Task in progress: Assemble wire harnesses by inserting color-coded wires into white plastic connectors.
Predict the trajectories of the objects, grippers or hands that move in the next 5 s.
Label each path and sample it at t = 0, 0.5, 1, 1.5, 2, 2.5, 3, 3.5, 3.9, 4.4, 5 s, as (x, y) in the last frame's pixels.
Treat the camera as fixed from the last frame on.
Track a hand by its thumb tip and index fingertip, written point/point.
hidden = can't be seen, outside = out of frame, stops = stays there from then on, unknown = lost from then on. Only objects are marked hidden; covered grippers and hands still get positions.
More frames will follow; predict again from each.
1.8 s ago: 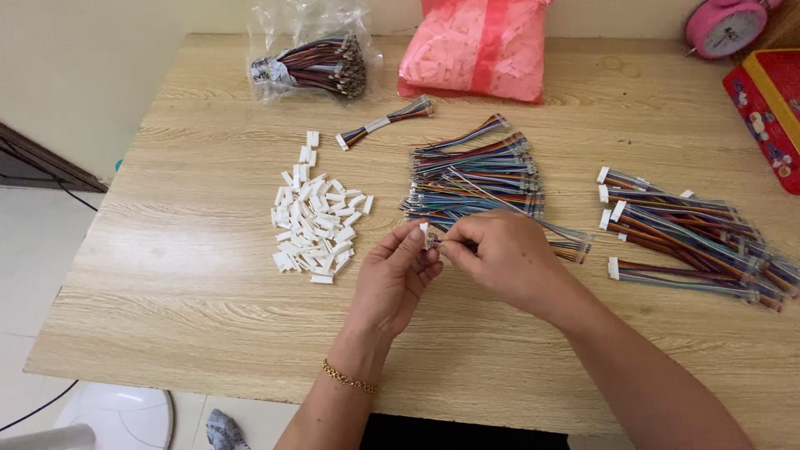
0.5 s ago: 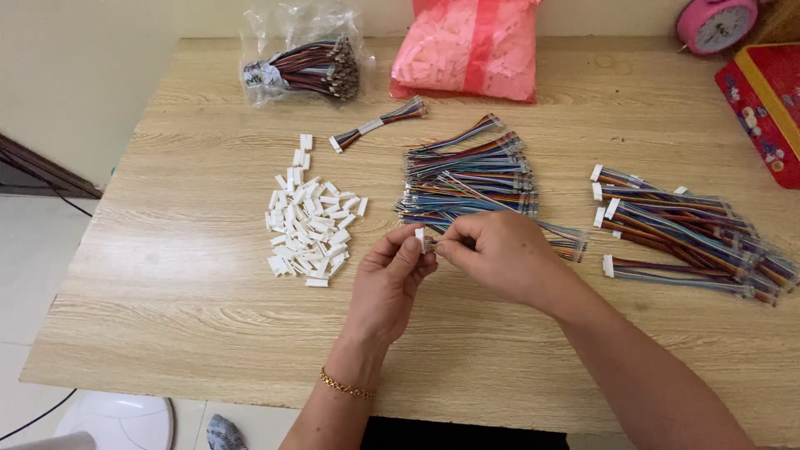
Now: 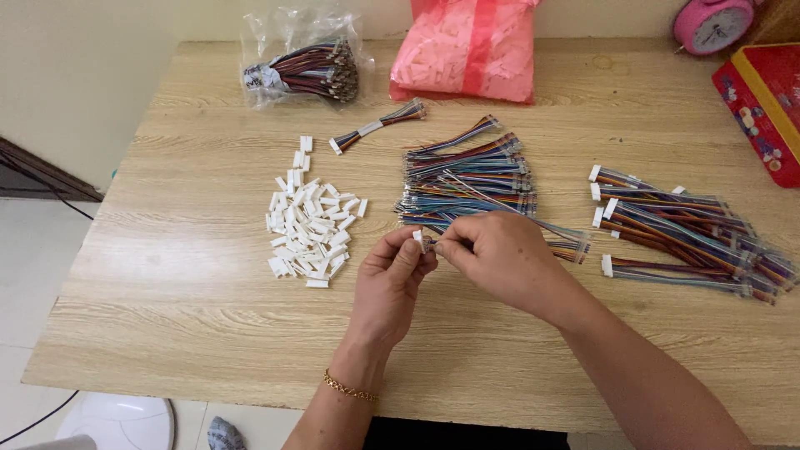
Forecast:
white plastic connector: (419, 240) (419, 241) (418, 241) (421, 238) (423, 238) (425, 238) (424, 240) (424, 241) (419, 241) (382, 233) hidden
strip of multicolored wires: (500, 236) (504, 236) (503, 237) (508, 240) (497, 241) (496, 243) (499, 247) (498, 250) (513, 245) (454, 237) (447, 215)
left hand: (412, 243)/(417, 231) (407, 239)/(417, 231) (407, 240)/(415, 230) (417, 243)/(421, 231) (416, 244)/(424, 236) (418, 241)/(427, 237) (416, 242)/(427, 238) (417, 245)/(426, 239) (416, 249)/(423, 243) (375, 237)/(382, 233) (384, 227)/(380, 215)
right hand: (438, 248)/(450, 251) (437, 253)/(456, 256) (437, 247)/(454, 254) (438, 250)/(451, 250) (440, 252)/(446, 252) (441, 251)/(444, 256) (440, 253)/(445, 256) (438, 256)/(442, 259) (432, 256)/(434, 260) (485, 229)/(476, 207) (486, 205)/(483, 212)

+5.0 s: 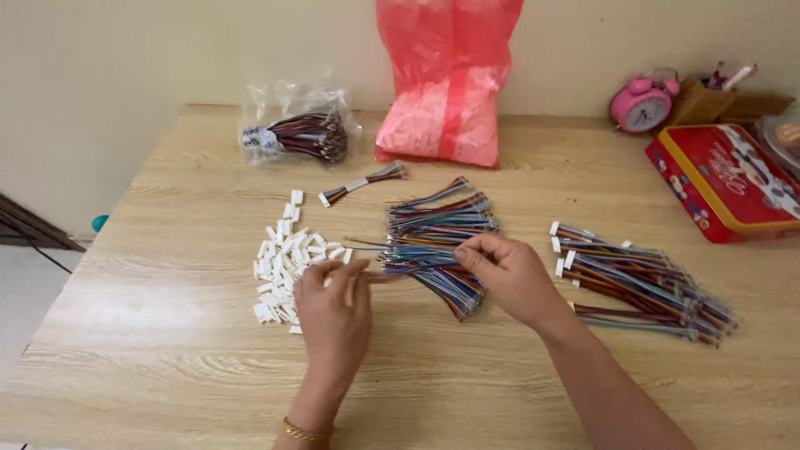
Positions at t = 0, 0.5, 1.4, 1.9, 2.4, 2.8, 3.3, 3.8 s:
strip of multicolored wires: (425, 262) (388, 261) (422, 282) (417, 295) (427, 304) (425, 305) (430, 310) (438, 312)
left hand: (366, 274)/(363, 262) (411, 264)/(411, 255) (348, 262)/(359, 269) (395, 274)/(398, 278) (401, 280)/(407, 287) (390, 275)/(400, 286) (398, 280)/(403, 289) (383, 300)/(384, 291)
right hand: (461, 254)/(458, 260) (421, 260)/(419, 264) (466, 276)/(464, 279) (406, 281)/(405, 269) (416, 284)/(417, 287) stops

